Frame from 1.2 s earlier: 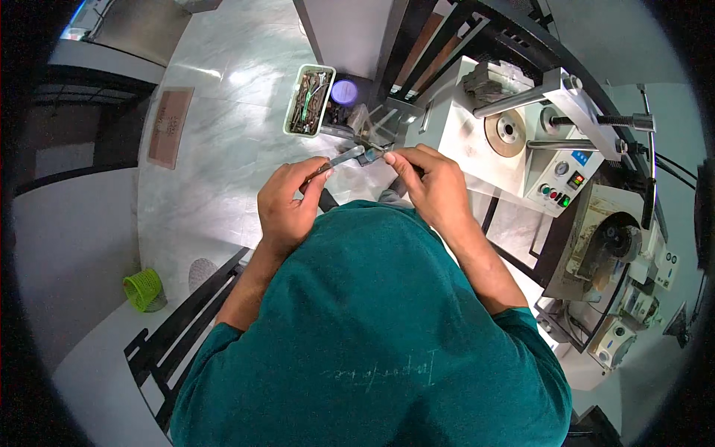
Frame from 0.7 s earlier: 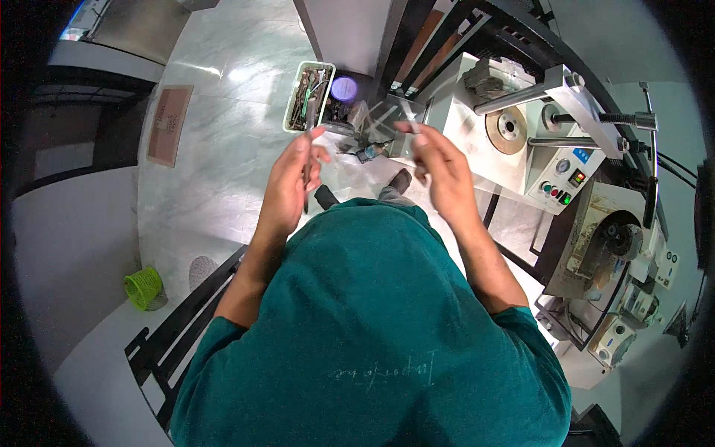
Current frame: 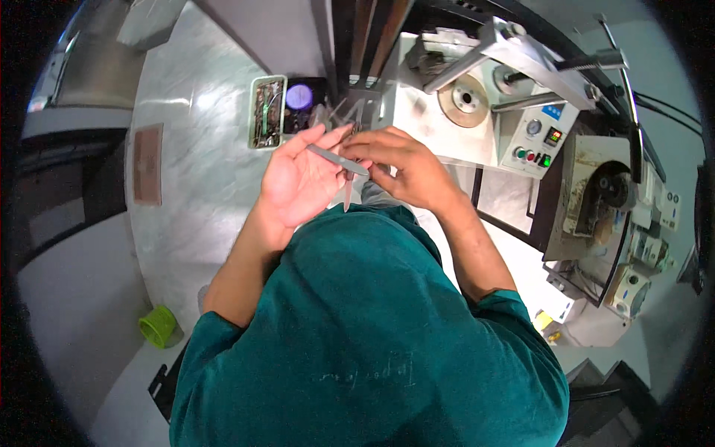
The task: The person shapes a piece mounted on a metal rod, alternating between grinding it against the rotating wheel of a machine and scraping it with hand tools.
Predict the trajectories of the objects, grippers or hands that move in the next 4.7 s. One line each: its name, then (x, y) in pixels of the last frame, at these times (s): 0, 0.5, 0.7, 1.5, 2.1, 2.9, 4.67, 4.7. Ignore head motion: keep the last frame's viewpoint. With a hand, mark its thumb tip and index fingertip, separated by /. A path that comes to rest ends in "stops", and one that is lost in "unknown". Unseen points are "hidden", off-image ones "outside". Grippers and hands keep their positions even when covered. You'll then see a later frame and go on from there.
flat grey metal file: (337, 160) (392, 165) (347, 136) (300, 150) (293, 159) (294, 164) (287, 172) (286, 173)
dark-handled metal blade tool: (349, 179) (435, 172) (497, 137) hidden hidden hidden hidden hidden
left hand: (321, 126)/(361, 127) (403, 122)/(425, 136) (365, 107)/(388, 120) (321, 140)/(325, 147) (313, 149)/(318, 156) (314, 153)/(318, 161) (305, 160)/(310, 169) (305, 161)/(310, 169)
right hand: (371, 171)/(352, 153) (438, 178)/(438, 161) (489, 136)/(488, 134) (470, 121)/(472, 113) (480, 108)/(480, 109) (465, 111)/(464, 102) (475, 111)/(474, 104) (475, 111)/(474, 104)

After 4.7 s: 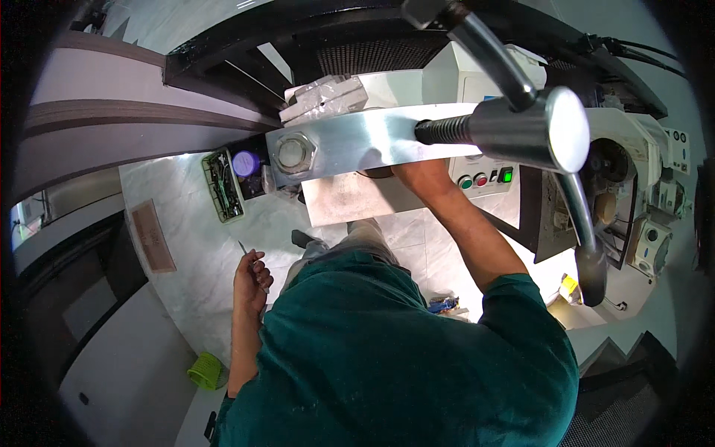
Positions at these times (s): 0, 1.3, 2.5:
flat grey metal file: (247, 256) (247, 237) (280, 180)
left hand: (251, 251)/(259, 256) (242, 240)/(258, 232) (293, 142)/(267, 93)
right hand: (396, 148)/(393, 141) (403, 198)/(379, 202) (283, 228)/(285, 219)

